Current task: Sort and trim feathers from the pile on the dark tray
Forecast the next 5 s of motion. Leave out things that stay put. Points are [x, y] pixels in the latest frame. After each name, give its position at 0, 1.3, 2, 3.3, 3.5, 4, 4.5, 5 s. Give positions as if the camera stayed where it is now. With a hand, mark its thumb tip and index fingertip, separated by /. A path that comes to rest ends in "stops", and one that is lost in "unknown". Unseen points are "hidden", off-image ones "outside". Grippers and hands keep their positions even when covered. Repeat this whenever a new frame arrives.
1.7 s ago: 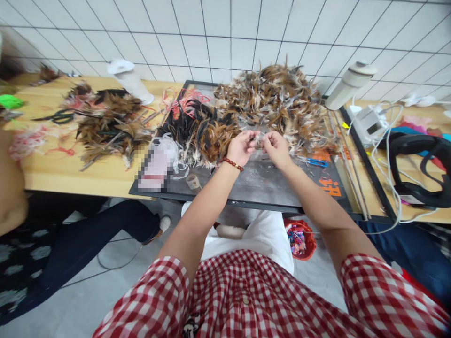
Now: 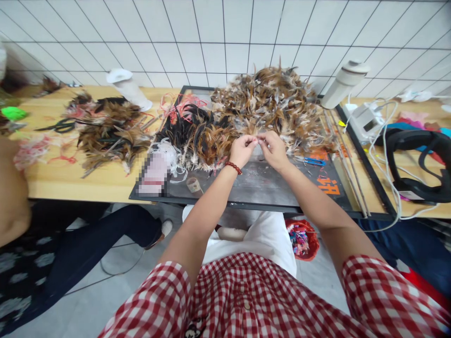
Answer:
right hand: [258, 140]/[254, 140] [261, 133]/[260, 143] [254, 141]/[266, 139] [252, 142]/[256, 144] [253, 144]/[255, 145] [251, 142]/[256, 145] [257, 138]/[257, 139] [255, 140]/[256, 145]

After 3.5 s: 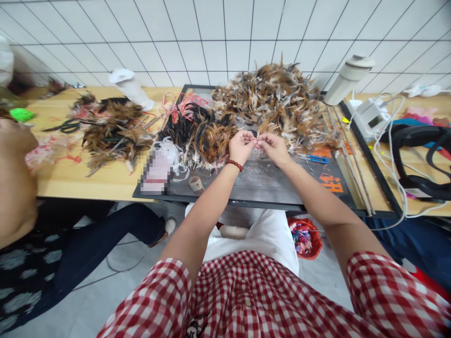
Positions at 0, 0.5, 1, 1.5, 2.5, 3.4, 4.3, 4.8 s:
brown and black feather bundle: [262, 132] [262, 134] [257, 137] [259, 137] [262, 143] [260, 142] stops

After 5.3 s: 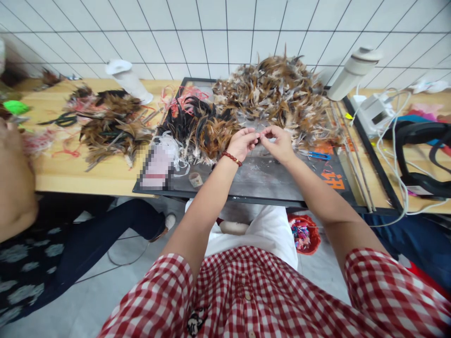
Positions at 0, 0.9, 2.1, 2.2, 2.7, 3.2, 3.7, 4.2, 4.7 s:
brown and black feather bundle: [260, 135] [258, 134] [256, 133] [256, 133] [258, 130] [259, 125] [274, 129] [244, 106] [218, 142]
left hand: [259, 135]/[253, 131] [257, 135]/[252, 132] [251, 135]/[242, 130] [251, 134]/[242, 130] [261, 128]/[252, 133] [264, 136]/[253, 130] [267, 137]/[264, 137] [235, 128]/[232, 133] [211, 159]/[211, 165]
right hand: [261, 137]/[260, 137] [255, 135]/[258, 133] [262, 125]/[263, 134] [263, 125]/[265, 133] [256, 139]/[259, 140] [264, 126]/[267, 135] [266, 135]/[270, 133] [274, 118]/[273, 128] [272, 119]/[274, 130]

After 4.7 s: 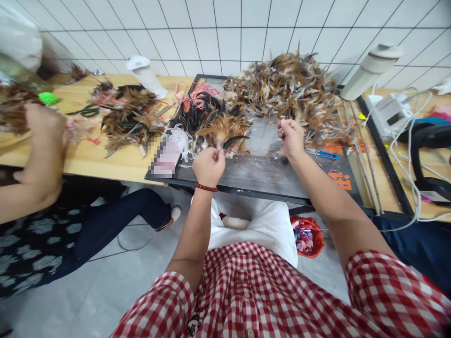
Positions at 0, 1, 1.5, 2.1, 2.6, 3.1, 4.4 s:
left hand: [217, 153]/[217, 158] [263, 112]/[261, 112] unknown
right hand: [279, 115]/[281, 127] [261, 152]/[260, 142] [274, 152]/[283, 136] [267, 141]/[277, 124] [285, 170]/[280, 149] [258, 173]/[250, 161] [383, 126]/[379, 120]

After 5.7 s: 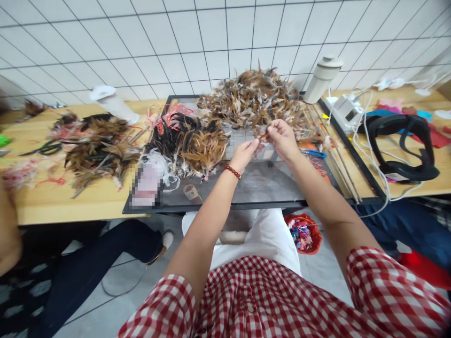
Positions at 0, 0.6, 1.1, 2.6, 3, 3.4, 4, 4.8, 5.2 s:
small bunch of brown and gray feathers: [263, 136] [248, 141] [254, 144] [260, 137] [252, 141] [242, 131] [243, 132] [240, 134] [241, 135]
tan feather: hidden hidden hidden hidden hidden hidden [279, 117] [250, 133] [254, 131]
left hand: [259, 139]/[262, 144] [247, 141]/[249, 143] [253, 143]/[251, 142] [256, 147]/[259, 149] [252, 143]/[255, 144] [242, 136]/[245, 137] [245, 139]/[247, 138] stops
right hand: [269, 124]/[271, 128] [273, 129]/[273, 134] [254, 152]/[252, 153] [261, 139]/[261, 141] [248, 153]/[256, 133] [274, 129]/[276, 130] [275, 120]/[278, 125] [260, 141]/[263, 144] [256, 137]/[262, 138]

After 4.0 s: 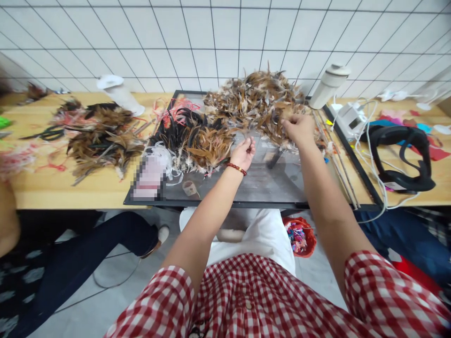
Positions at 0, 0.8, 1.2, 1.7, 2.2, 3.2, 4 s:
small bunch of brown and gray feathers: [248, 131] [245, 134] [246, 135] [252, 139] [251, 135] [258, 137] [240, 128]
tan feather: [285, 120] [255, 133] [259, 132] hidden hidden hidden hidden
left hand: [250, 139]/[252, 138] [249, 138]/[251, 138] [251, 138]/[252, 139] [259, 144]/[255, 144] [256, 141]/[257, 142] [256, 143]/[256, 145] [247, 133]/[245, 138]
right hand: [281, 122]/[283, 128] [264, 142]/[267, 145] [261, 137]/[266, 139] [260, 142]/[261, 142] [267, 135]/[267, 133] [256, 141]/[259, 142] [264, 144]/[262, 142]

